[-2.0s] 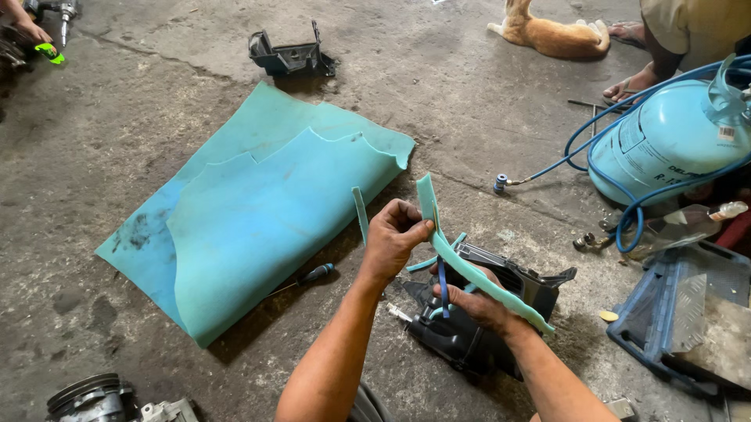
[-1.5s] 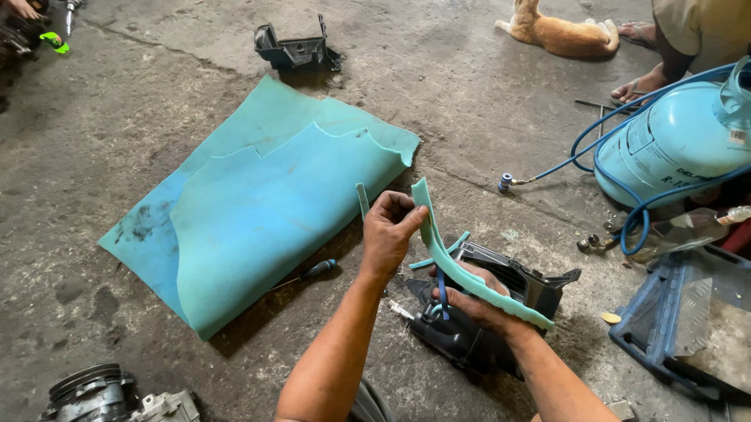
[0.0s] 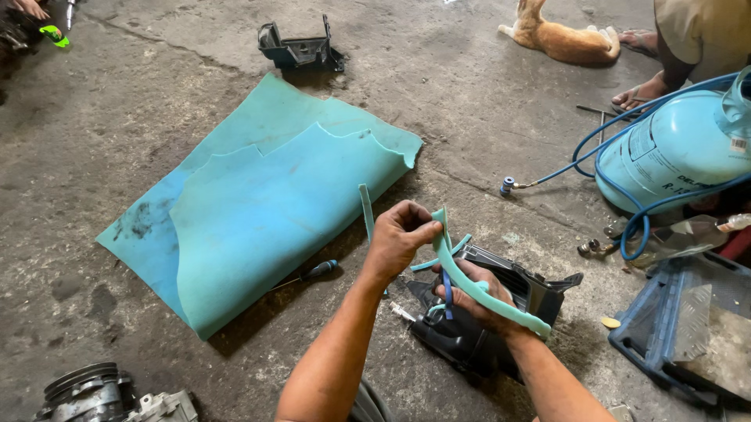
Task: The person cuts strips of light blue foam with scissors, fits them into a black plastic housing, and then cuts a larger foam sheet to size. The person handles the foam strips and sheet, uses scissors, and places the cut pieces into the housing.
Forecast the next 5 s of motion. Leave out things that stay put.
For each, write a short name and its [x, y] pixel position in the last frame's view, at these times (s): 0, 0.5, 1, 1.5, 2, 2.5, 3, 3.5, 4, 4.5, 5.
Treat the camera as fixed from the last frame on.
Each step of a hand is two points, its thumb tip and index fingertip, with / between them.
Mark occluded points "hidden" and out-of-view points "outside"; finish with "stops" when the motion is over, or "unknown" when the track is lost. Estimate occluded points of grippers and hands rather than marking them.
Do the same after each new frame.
blue-handled scissors: [447, 277] [448, 274] [451, 279] [453, 281] [452, 282] [490, 247] [658, 245] [697, 239] [680, 226] [566, 219] [536, 225]
long light blue foam strip: [472, 288] [478, 287] [481, 290] [482, 287] [483, 290] [480, 268] [414, 213] [392, 191] [394, 177] [480, 230] [469, 169]
thin light blue foam offcut: hidden hidden [453, 328] [500, 343] [483, 333] [496, 302] [611, 279] [610, 279] [583, 291] [555, 260] [555, 260]
left hand: [438, 225]/[431, 221] [438, 227]/[431, 222] [440, 235]/[433, 230] [438, 231]/[432, 226] [437, 231]/[431, 226] [410, 208]/[408, 204] [332, 189]/[327, 183] [348, 188]/[341, 175] [367, 196]/[365, 184] [438, 235]/[452, 224] [417, 211]/[419, 191]
right hand: [442, 291]/[436, 269] [439, 288]/[439, 271] [446, 288]/[441, 272] [446, 288]/[438, 270] [445, 288]/[442, 275] [484, 254]/[480, 248] [639, 238]/[639, 241] [675, 232]/[703, 237] [624, 236]/[723, 237] [543, 232]/[561, 206] [522, 240]/[535, 214]

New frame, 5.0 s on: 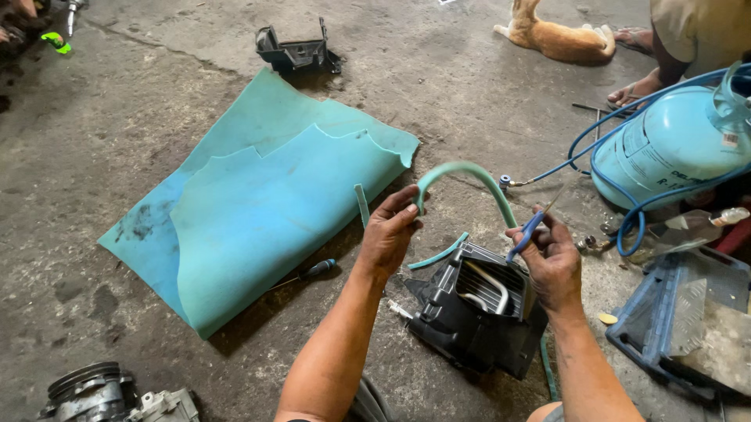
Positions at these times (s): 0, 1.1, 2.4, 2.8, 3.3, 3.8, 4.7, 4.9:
blue-handled scissors: [534, 223] [446, 261] [445, 257] [439, 262] [445, 261] [445, 262] [445, 269] [444, 269]
long light blue foam strip: [467, 166] [436, 189] [432, 191] [424, 185] [438, 193] [436, 194] stops
left hand: [415, 208]/[416, 189] [442, 222]/[435, 191] [440, 222]/[433, 190] [427, 209]/[420, 188] [442, 219]/[435, 197] [438, 219]/[431, 197] stops
right hand: [520, 238]/[533, 211] [443, 285]/[441, 260] [441, 281]/[440, 267] stops

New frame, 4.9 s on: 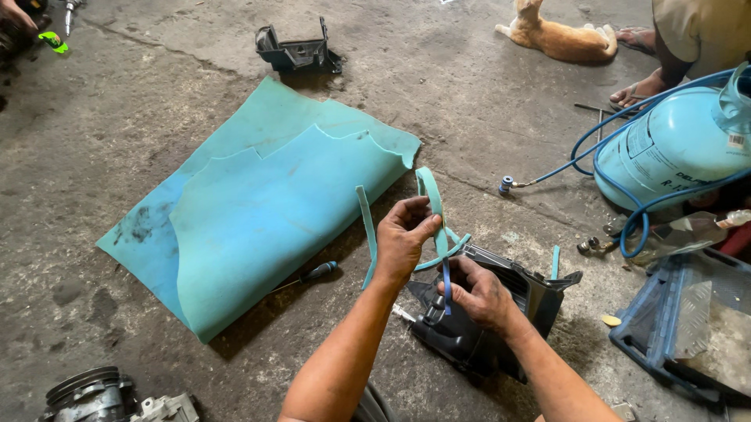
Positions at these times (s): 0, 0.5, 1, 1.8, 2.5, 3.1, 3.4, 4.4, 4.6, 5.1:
blue-handled scissors: [446, 270] [441, 285] [450, 267] [451, 291] [453, 292] [444, 303] [451, 272] [448, 285] stops
long light blue foam strip: [433, 195] [425, 197] [440, 205] [434, 211] [434, 212] [434, 214] [440, 214] [436, 226] [436, 231] [440, 235]
left hand: [439, 218]/[430, 201] [430, 213]/[423, 203] [444, 225]/[438, 214] [434, 219]/[425, 208] [437, 222]/[428, 212] [434, 222]/[425, 212] [441, 226]/[432, 212] [436, 222]/[426, 211] [428, 211]/[423, 205] [439, 226]/[430, 212]

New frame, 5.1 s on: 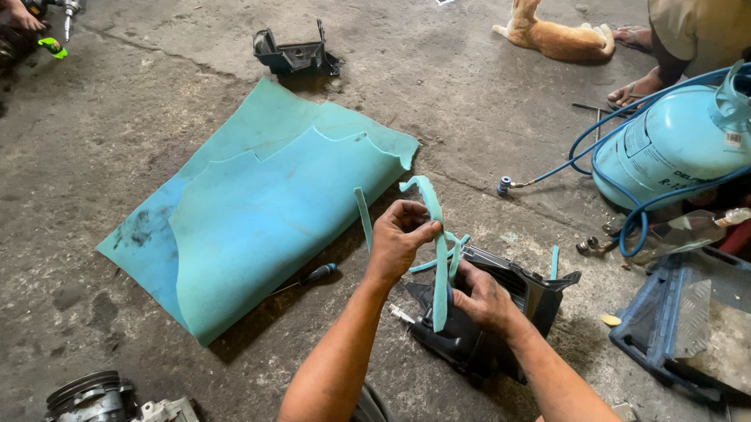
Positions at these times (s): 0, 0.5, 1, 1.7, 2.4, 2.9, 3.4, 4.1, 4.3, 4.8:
blue-handled scissors: [449, 288] [449, 286] [447, 290] [448, 286] [450, 283] [451, 282] [448, 279] [448, 278] [448, 280] [445, 273]
long light blue foam strip: [439, 234] [438, 239] [435, 239] [436, 244] [440, 248] [439, 251] [437, 254] [438, 254] [436, 252] [436, 247]

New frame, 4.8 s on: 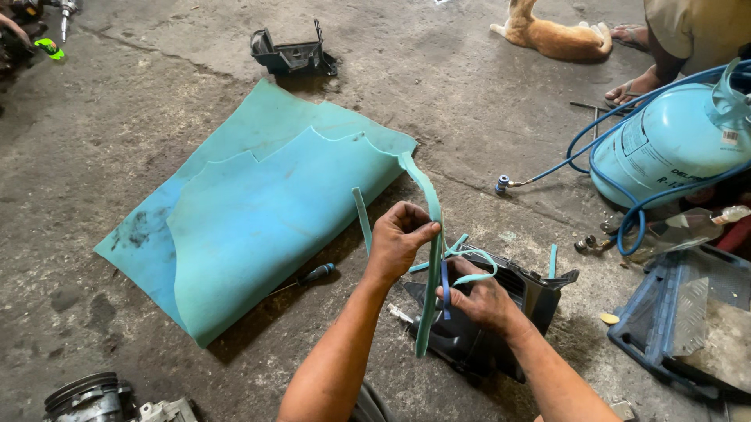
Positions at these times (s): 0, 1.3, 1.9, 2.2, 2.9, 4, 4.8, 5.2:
long light blue foam strip: [435, 246] [438, 242] [432, 236] [436, 239] [435, 235] [434, 225] [439, 232] [438, 234]
right hand: [440, 294]/[443, 264] [438, 289]/[441, 279] [441, 286]/[441, 274] [441, 290]/[442, 272] [443, 286]/[443, 271] [443, 289]/[444, 267] [438, 287]/[439, 267] [438, 285]/[439, 273]

